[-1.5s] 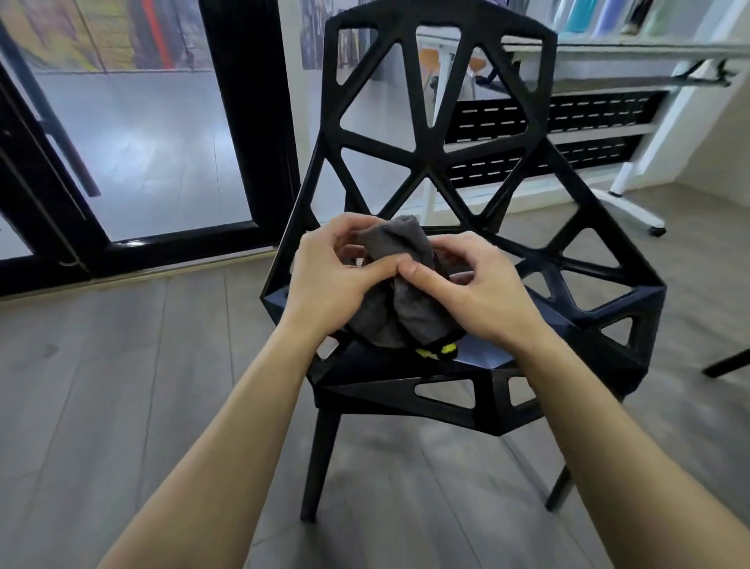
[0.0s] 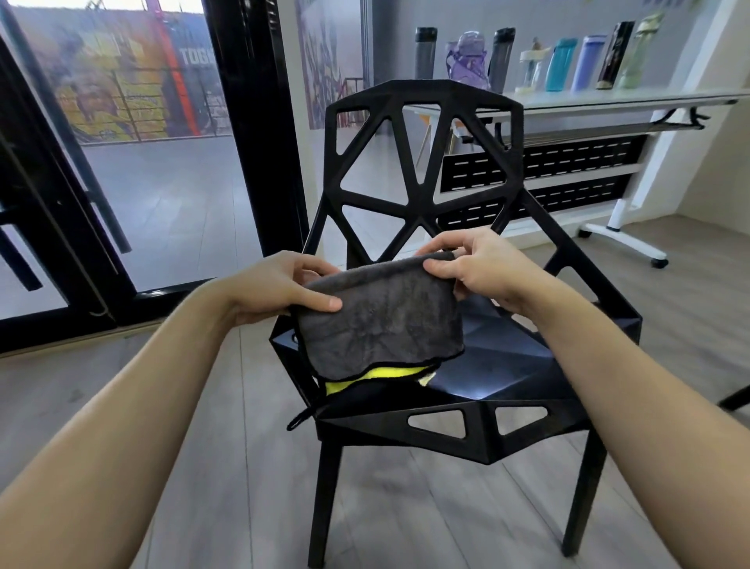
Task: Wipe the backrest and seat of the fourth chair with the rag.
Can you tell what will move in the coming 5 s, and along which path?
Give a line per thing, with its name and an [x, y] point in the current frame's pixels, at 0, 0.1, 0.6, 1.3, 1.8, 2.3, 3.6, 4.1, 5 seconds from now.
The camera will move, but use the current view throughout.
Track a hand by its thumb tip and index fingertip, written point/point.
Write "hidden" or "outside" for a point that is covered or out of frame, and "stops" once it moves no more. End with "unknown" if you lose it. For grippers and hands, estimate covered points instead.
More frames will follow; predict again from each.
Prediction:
gray and yellow rag: [381, 319] [385, 318] [367, 277] [410, 300] [408, 297] [546, 315] [326, 230] outside hidden
black geometric lattice chair: [451, 299] [451, 299] [451, 299] [451, 299] [451, 299] [451, 299] [415, 276] [421, 305] outside
left hand: [339, 305]/[348, 288] [335, 306]/[337, 291] [330, 203]/[322, 197] [374, 273]/[381, 259] [413, 268]/[396, 269] [338, 282]/[327, 282] [374, 113]/[367, 155] [318, 128]/[300, 178] unknown
right hand: [426, 264]/[417, 262] [430, 264]/[416, 259] [435, 305]/[424, 288] [411, 247]/[413, 253] [413, 287]/[420, 281] [553, 290]/[571, 302] [327, 228]/[351, 240] outside unknown

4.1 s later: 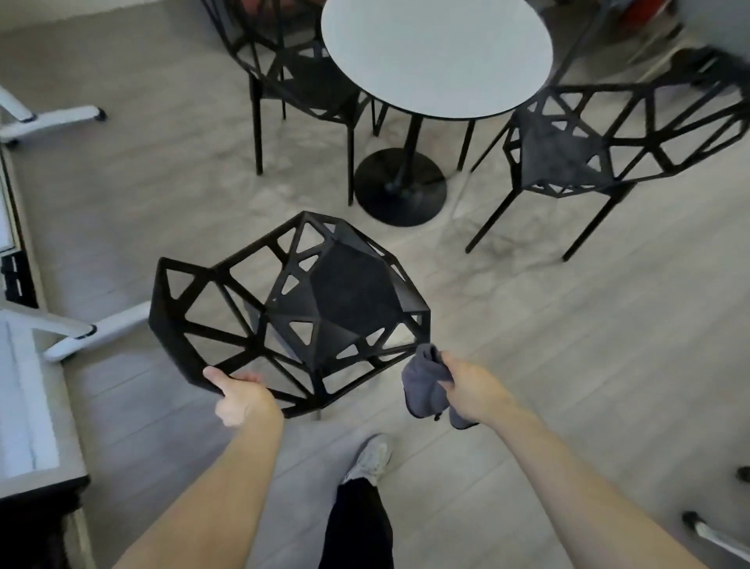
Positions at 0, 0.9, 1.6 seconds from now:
gray and yellow rag: [428, 385] [562, 246] [658, 59]
black geometric lattice chair: [299, 314] [412, 218] [412, 218]
left hand: [208, 366]/[251, 375] [509, 242]/[497, 303] [636, 67]/[629, 57]
right hand: [445, 378]/[436, 362] [594, 243]/[584, 240] [674, 44]/[679, 47]

